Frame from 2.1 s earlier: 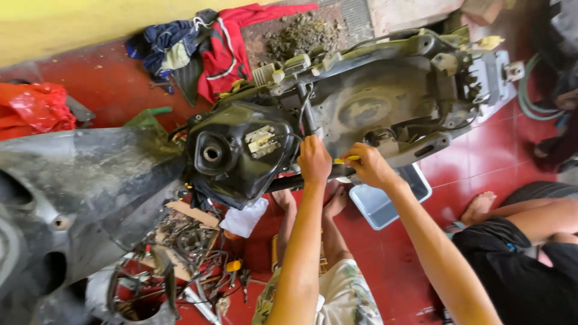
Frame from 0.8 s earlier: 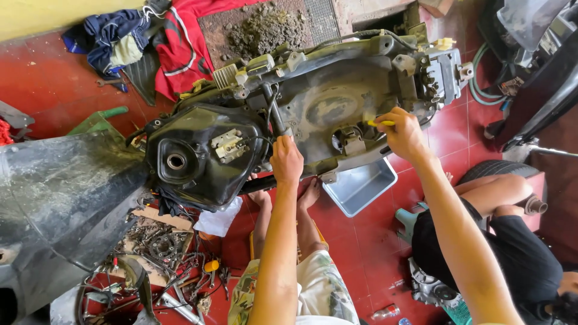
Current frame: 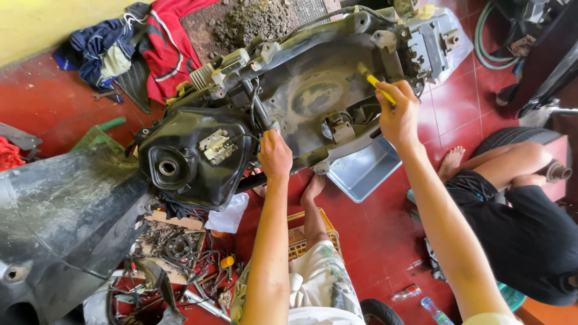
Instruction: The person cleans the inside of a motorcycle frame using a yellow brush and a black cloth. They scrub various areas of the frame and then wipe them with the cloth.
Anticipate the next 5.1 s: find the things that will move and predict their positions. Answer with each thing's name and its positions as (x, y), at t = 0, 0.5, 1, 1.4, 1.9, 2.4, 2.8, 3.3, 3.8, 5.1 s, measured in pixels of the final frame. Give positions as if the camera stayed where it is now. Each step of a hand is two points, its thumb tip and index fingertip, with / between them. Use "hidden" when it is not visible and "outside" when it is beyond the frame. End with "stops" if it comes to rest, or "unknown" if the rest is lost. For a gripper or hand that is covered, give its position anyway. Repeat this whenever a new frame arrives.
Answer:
yellow paintbrush: (377, 86) (363, 107) (362, 94) (351, 94) (363, 79) (362, 81) (341, 87) (340, 97) (351, 76) (168, 223)
black cloth with yellow print: (181, 211) (181, 211) (181, 211) (181, 211) (181, 211) (181, 211) (181, 211) (181, 211) (181, 211) (170, 195)
left hand: (278, 131)/(277, 136) (277, 129)/(277, 136) (279, 129)/(280, 136) (281, 130)/(282, 136) (283, 133)/(282, 137) (282, 133)/(281, 136) (281, 133)/(280, 135) (282, 132)/(281, 136) (281, 131)/(281, 135) (190, 198)/(178, 199)
right hand: (375, 97)/(372, 90) (359, 108)/(357, 104) (357, 98)/(355, 95) (352, 95)/(350, 91) (360, 84)/(360, 80) (361, 84)/(361, 80) (347, 91)/(340, 86) (342, 99)/(339, 97) (346, 84)/(341, 75) (184, 230)/(174, 226)

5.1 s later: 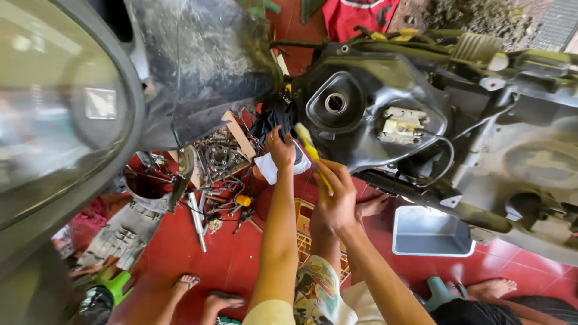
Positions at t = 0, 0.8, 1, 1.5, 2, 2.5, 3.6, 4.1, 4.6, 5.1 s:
yellow paintbrush: (312, 154) (298, 173) (347, 216) (412, 282) (433, 303) (455, 275) (441, 197) (444, 190) (492, 201) (497, 211)
black cloth with yellow print: (275, 117) (262, 156) (253, 198) (455, 256) (463, 239) outside (480, 183) (504, 183) (434, 153) (499, 177)
left hand: (289, 134)/(281, 126) (261, 190)/(251, 183) (284, 272)/(265, 248) (437, 311)/(428, 307) outside/(437, 313) (461, 290)/(452, 291) (455, 202)/(451, 200) (453, 198)/(447, 196) (512, 211)/(493, 213) (508, 222)/(487, 222)
right hand: (319, 173)/(317, 162) (307, 192)/(305, 180) (358, 261)/(365, 253) outside (463, 250)/(462, 226) outside (500, 169)/(528, 149) (520, 177)/(570, 150) (456, 132)/(480, 102) (511, 189)/(496, 161)

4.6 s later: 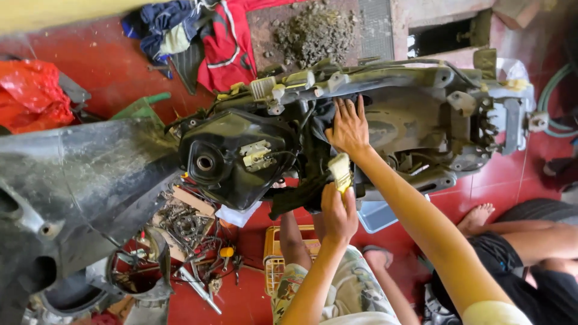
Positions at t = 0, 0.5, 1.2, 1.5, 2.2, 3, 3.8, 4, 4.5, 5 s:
yellow paintbrush: (342, 182) (353, 187) (333, 179) (318, 157) (317, 157) (317, 155) (317, 158) (318, 160) (320, 161) (349, 143)
black cloth with yellow print: (323, 149) (365, 154) (374, 161) (358, 156) (363, 162) (366, 146) (373, 146) (374, 150) (378, 155) (366, 151)
left hand: (353, 186)/(349, 190) (360, 193)/(352, 197) (340, 183)/(342, 190) (327, 166)/(334, 176) (323, 165)/(333, 171) (322, 162)/(331, 166) (323, 163)/(332, 166) (324, 163)/(333, 168) (327, 167)/(334, 172) (354, 151)/(346, 159)
right hand: (331, 127)/(336, 99) (379, 158)/(360, 141) (382, 151)/(378, 143) (354, 153)/(348, 144) (366, 162)/(358, 155) (371, 144)/(369, 128) (370, 139)/(376, 110) (377, 139)/(373, 118) (384, 151)/(378, 138) (367, 124)/(367, 105)

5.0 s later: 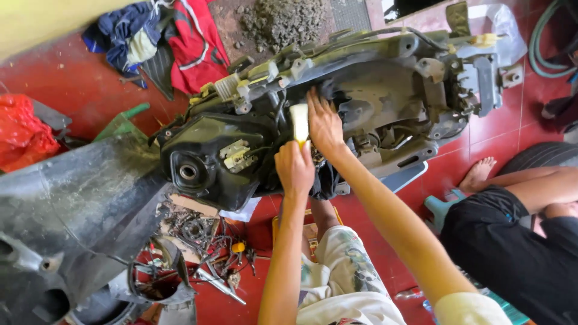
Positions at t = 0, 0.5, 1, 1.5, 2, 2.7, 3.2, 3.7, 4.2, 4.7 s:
yellow paintbrush: (301, 135) (269, 163) (301, 145) (280, 149) (278, 147) (278, 148) (281, 148) (283, 144) (281, 145) (281, 150)
black cloth with yellow print: (327, 135) (317, 133) (328, 142) (329, 122) (316, 131) (334, 126) (342, 140) (330, 135) (327, 131) (337, 134)
left hand: (307, 142)/(303, 151) (280, 168)/(282, 162) (303, 151)/(296, 145) (289, 156)/(289, 147) (287, 152)/(290, 151) (287, 153)/(291, 155) (288, 154)/(289, 153) (291, 152)/(292, 155) (290, 154)/(291, 156) (288, 157)/(291, 157)
right hand: (322, 109)/(316, 90) (334, 100)/(334, 75) (327, 122)/(318, 105) (346, 93)/(373, 62) (294, 108)/(294, 82) (347, 108)/(344, 85) (380, 123)/(383, 102) (326, 99)/(324, 104) (337, 88)/(333, 98) (357, 95)/(352, 104)

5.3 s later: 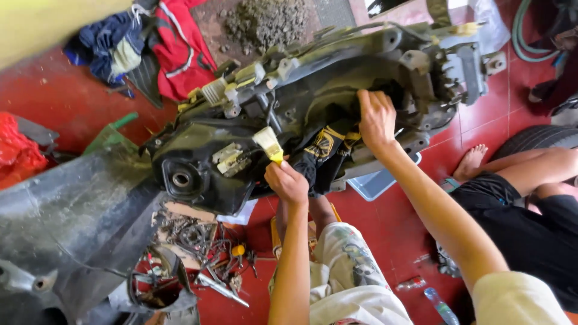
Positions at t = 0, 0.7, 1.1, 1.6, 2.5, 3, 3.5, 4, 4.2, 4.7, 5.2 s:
yellow paintbrush: (274, 152) (278, 158) (284, 157) (300, 189) (287, 160) (271, 157) (272, 148) stops
black cloth with yellow print: (336, 140) (328, 141) (335, 144) (318, 163) (335, 140) (331, 154) (328, 141) (324, 129) (327, 143) (326, 122) (331, 140)
left hand: (283, 161)/(285, 162) (284, 165)/(288, 164) (292, 168)/(295, 173) (314, 193)/(308, 190) (294, 166)/(297, 168) (280, 161)/(282, 160) (281, 155)/(285, 154) stops
right hand: (366, 102)/(358, 102) (342, 96)/(340, 104) (352, 100)/(349, 107) (303, 134)/(305, 139) (331, 111)/(328, 109) (316, 145)/(319, 150) (312, 118)/(320, 126) (314, 103)/(312, 103) (315, 132)/(317, 135) (320, 87)/(312, 81) (325, 130)/(320, 131)

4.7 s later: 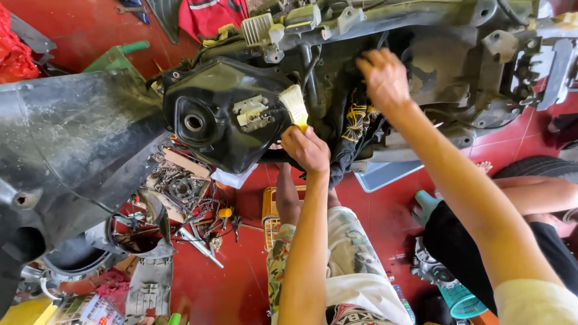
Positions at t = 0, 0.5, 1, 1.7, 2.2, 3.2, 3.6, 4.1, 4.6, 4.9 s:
black cloth with yellow print: (363, 108) (360, 129) (361, 105) (380, 120) (383, 95) (371, 99) (378, 96) (382, 125) (386, 104) (372, 102)
right hand: (369, 68)/(362, 58) (356, 117)/(351, 116) (368, 66)/(363, 57) (393, 96)/(419, 82) (368, 87)/(364, 73) (355, 87)/(355, 93) (363, 82)/(360, 86) (414, 98)/(418, 99) (380, 94)/(376, 73) (355, 104)/(346, 77)

